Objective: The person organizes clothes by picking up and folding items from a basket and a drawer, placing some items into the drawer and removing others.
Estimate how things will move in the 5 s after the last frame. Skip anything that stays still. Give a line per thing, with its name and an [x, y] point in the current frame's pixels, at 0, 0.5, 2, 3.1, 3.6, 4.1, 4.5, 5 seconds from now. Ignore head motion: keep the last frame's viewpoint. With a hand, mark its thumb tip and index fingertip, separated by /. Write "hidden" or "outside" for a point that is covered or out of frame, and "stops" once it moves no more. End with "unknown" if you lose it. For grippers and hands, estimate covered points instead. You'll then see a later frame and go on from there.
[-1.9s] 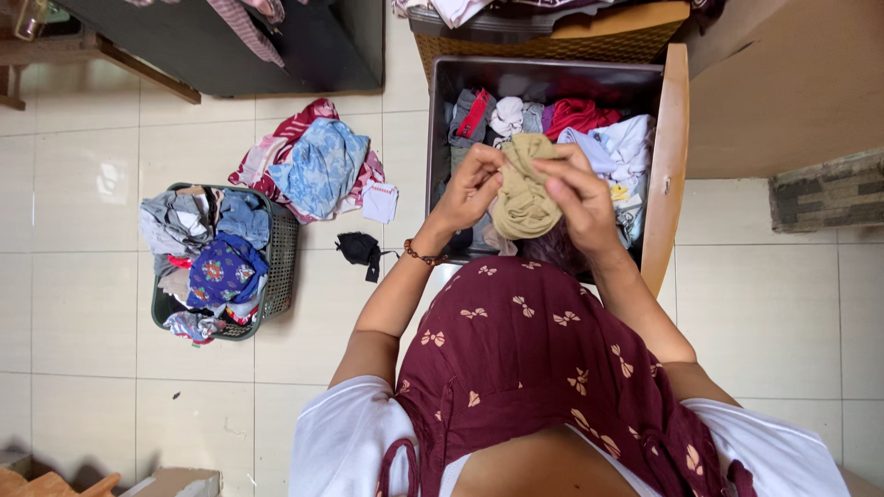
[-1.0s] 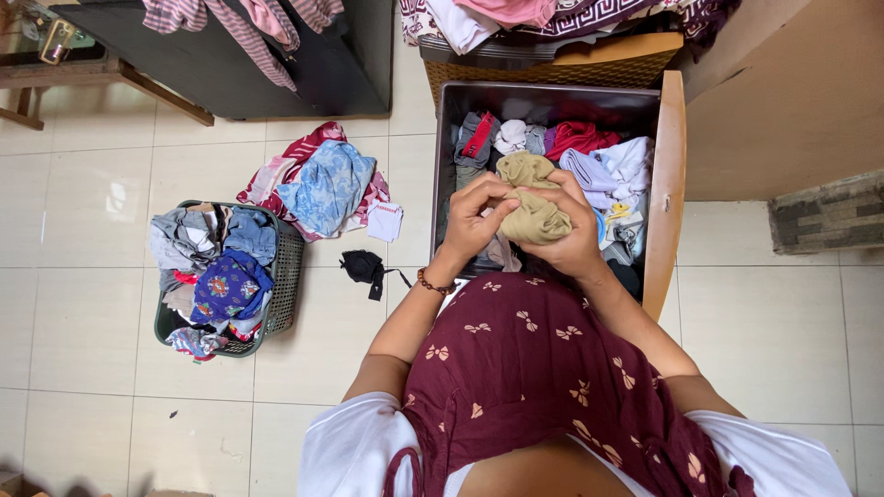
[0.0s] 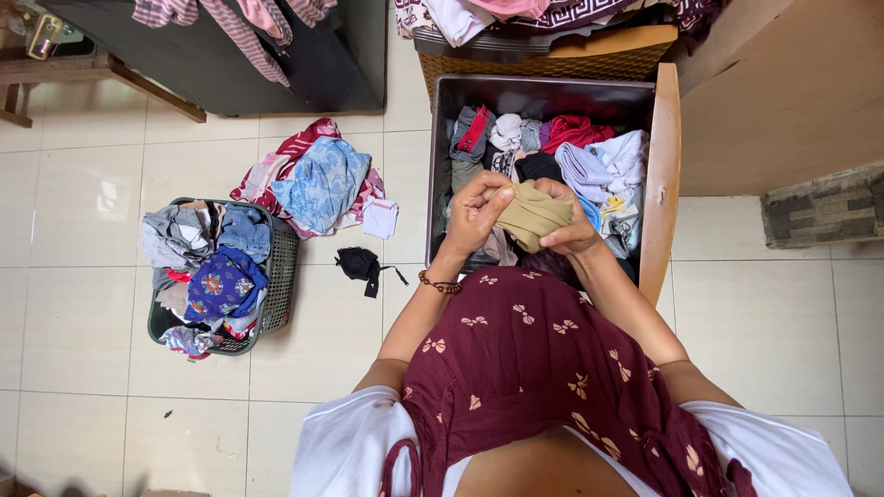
khaki garment: [532, 215] [519, 196] [498, 204] [450, 202] stops
black rolled garment: [537, 167] [537, 167] [537, 167] [537, 167] [528, 177] [538, 165] [468, 164] [470, 171]
left hand: [507, 192]/[509, 188] [501, 179]/[495, 173] [503, 196]/[500, 181] [476, 207]/[477, 200] [502, 252]/[508, 245] [469, 192]/[471, 184] [451, 182]/[464, 170] [494, 238]/[514, 231]
right hand: [543, 239]/[541, 205] [517, 231]/[513, 172] [505, 204]/[500, 182] [513, 171]/[508, 170] [552, 191]/[549, 179] [535, 170]/[549, 150] [528, 159]/[529, 153] [592, 189]/[592, 155]

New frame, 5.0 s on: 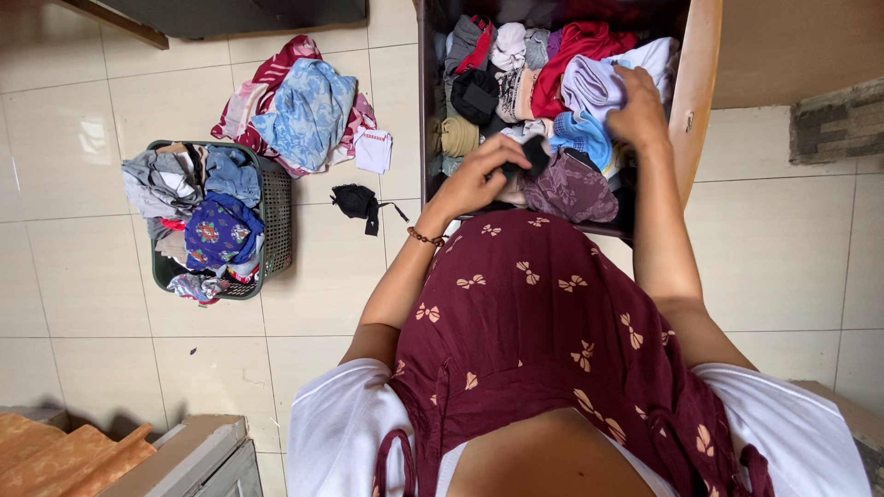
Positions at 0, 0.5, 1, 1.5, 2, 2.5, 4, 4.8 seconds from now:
pale lavender folded cloth: [591, 86] [574, 93] [560, 93] [584, 80] [526, 137] [487, 125] [463, 134] [458, 27]
left hand: [499, 176]/[522, 167] [498, 199]/[510, 176] [501, 203]/[514, 181] [499, 183]/[509, 162] [533, 137]/[524, 104] [504, 128]/[489, 96] [426, 116]/[477, 98] [460, 125]/[457, 94]
right hand: [614, 109]/[617, 66] [551, 123]/[580, 90] [529, 133]/[577, 82] [614, 95]/[606, 85] [538, 177]/[537, 151] [509, 130]/[518, 95] [487, 136]/[492, 123] [464, 49]/[476, 15]

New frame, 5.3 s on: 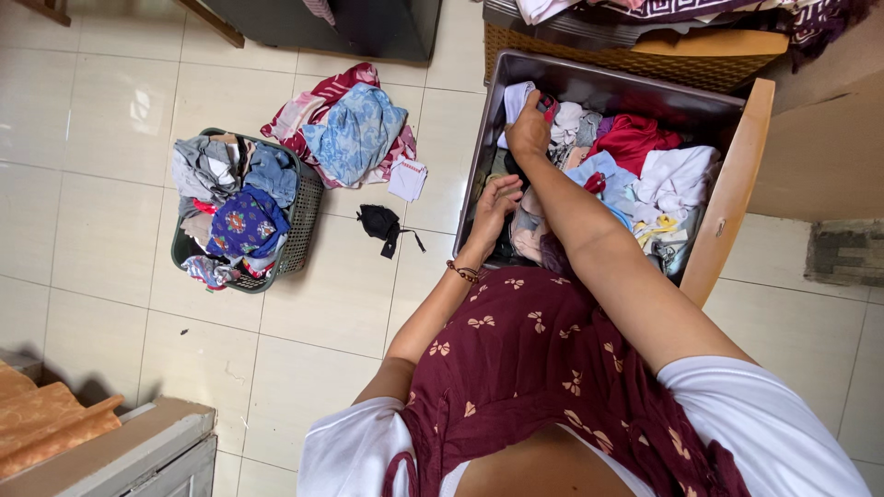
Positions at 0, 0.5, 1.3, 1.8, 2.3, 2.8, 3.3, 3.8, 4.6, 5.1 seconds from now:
pale lavender folded cloth: [515, 105] [512, 102] [508, 128] stops
red satin bow: [633, 139] [633, 139] [633, 139] [639, 147] [614, 209] [599, 242] [595, 223] [609, 185] [573, 176] hidden
left hand: [509, 202]/[516, 178] [514, 209]/[520, 188] [516, 217]/[524, 198] [531, 225]/[540, 215] [586, 223]/[585, 211] [563, 233]/[553, 227] [565, 234]/[561, 229] [580, 254]/[584, 220] [545, 206]/[547, 217] [512, 215]/[519, 213]
right hand: [508, 125]/[533, 96] [498, 125]/[525, 88] [536, 121]/[533, 106] [663, 152]/[660, 142] [684, 200]/[673, 173] [689, 240]/[664, 236] [622, 235]/[613, 189] [638, 201]/[654, 183] [615, 186]/[622, 160] unknown

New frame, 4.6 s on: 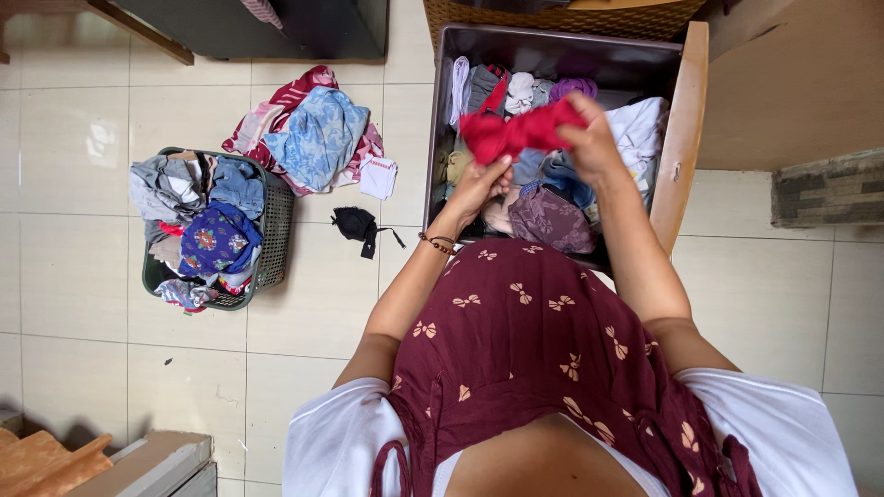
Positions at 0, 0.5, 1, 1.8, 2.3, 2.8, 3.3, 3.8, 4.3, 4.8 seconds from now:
blue knit cap: [564, 179] [564, 179] [564, 179] [559, 136] [593, 59] [424, 114] [286, 158] stops
mauve patterned bra: [551, 220] [551, 220] [551, 220] [551, 220] [551, 220] [551, 220] [551, 220] [515, 215] [564, 135] [489, 175]
left hand: [501, 165]/[505, 175] [469, 173]/[475, 172] [469, 182]/[476, 180] [502, 195]/[504, 182] [501, 188]/[505, 172] [498, 194]/[504, 185] [488, 200]/[494, 191] [491, 210]/[491, 187] [497, 202]/[499, 187] [480, 180]/[485, 167]

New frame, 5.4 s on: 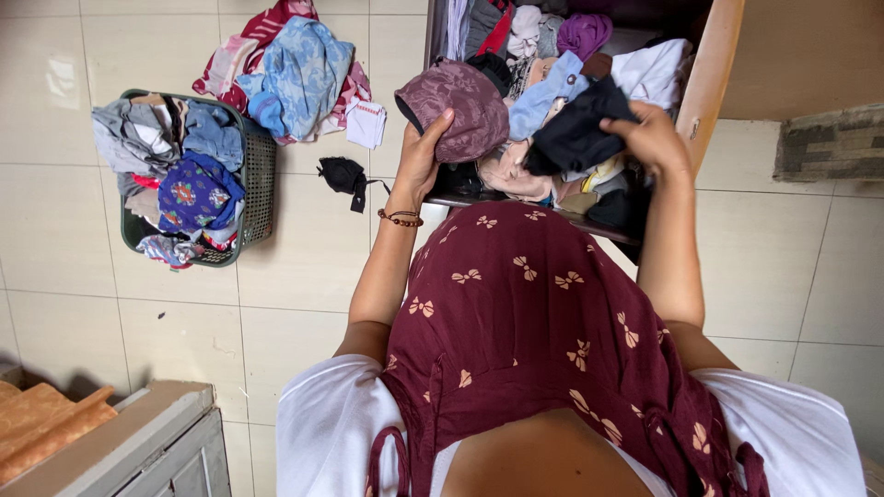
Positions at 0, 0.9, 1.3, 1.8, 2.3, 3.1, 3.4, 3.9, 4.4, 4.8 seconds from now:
mauve patterned bra: [453, 110] [467, 116] [447, 97] [481, 123] [486, 136] [447, 99] [457, 105] [444, 121] [459, 147] [457, 151]
black bra: [580, 128] [661, 100] [714, 125] [642, 166] [606, 106] [485, 123] [491, 151] [486, 158] [496, 166] [489, 177]
left hand: [448, 113]/[453, 99] [470, 117]/[451, 90] [454, 103]/[431, 73] [479, 132]/[464, 91] [482, 144]/[478, 110] [477, 157]/[474, 111] [466, 169]/[475, 120] [448, 181]/[456, 139] [462, 196]/[462, 144] [461, 196]/[463, 148]
right hand: [604, 128]/[602, 120] [690, 71]/[696, 59] [750, 92]/[750, 87] [650, 135]/[647, 119] [597, 103]/[603, 65] [493, 206]/[477, 170] [542, 133]/[543, 65] [575, 90]/[568, 70] [508, 153]/[513, 102] [502, 119]/[488, 123]

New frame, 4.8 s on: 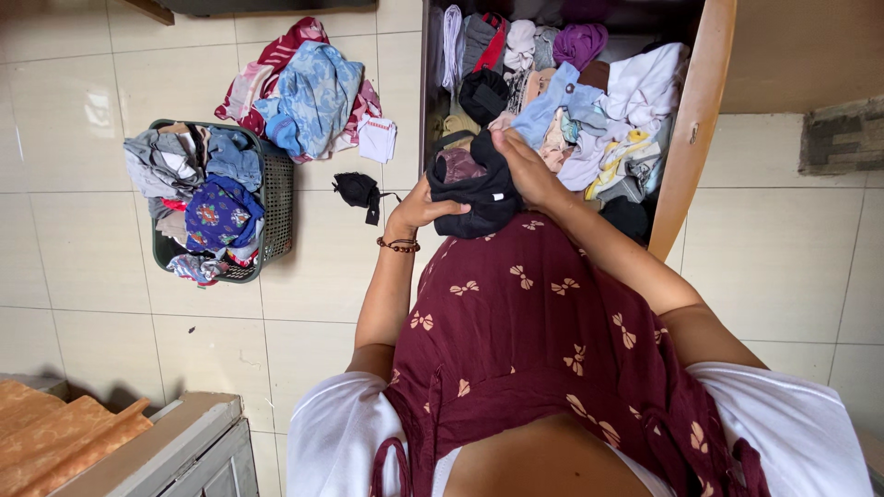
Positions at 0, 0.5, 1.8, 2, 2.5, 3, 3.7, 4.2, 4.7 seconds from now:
mauve patterned bra: [459, 166] [405, 179] [379, 192] [378, 192] [366, 204] [363, 208] [342, 214] [343, 195] hidden
black bra: [481, 193] [437, 202] [417, 213] [416, 214] [406, 219] [403, 222] [386, 223] [391, 211] [529, 87]
white garment: [645, 86] [664, 83] [616, 199] [589, 230] [586, 218] stops
purple rolled garment: [579, 44] [579, 44] [579, 44] [579, 44] [582, 86] [569, 79] [495, 53] stops
peach rolled garment: [541, 83] [541, 83] [541, 83] [541, 83] [548, 113] [551, 99] [458, 61] stops
grey-blue rolled garment: hidden hidden [567, 136] [567, 136] hidden hidden [471, 114] [464, 116] hidden
light blue baby garment: [557, 105] [557, 105] [514, 182] [512, 184] [524, 166] stops
left hand: [465, 208]/[466, 162] [426, 221]/[421, 181] [408, 232]/[397, 194] [407, 232]/[395, 194] [399, 238]/[384, 203] [396, 243]/[380, 207] [380, 245]/[359, 208] [384, 230]/[367, 193] [518, 98]/[521, 65]
right hand: [502, 132]/[489, 137] [581, 65]/[614, 49] [549, 215]/[565, 182] [552, 203]/[572, 175] [546, 128]/[561, 64] [548, 113]/[557, 80] [486, 99]/[484, 65] [545, 54]/[558, 44] [652, 58]/[640, 52]

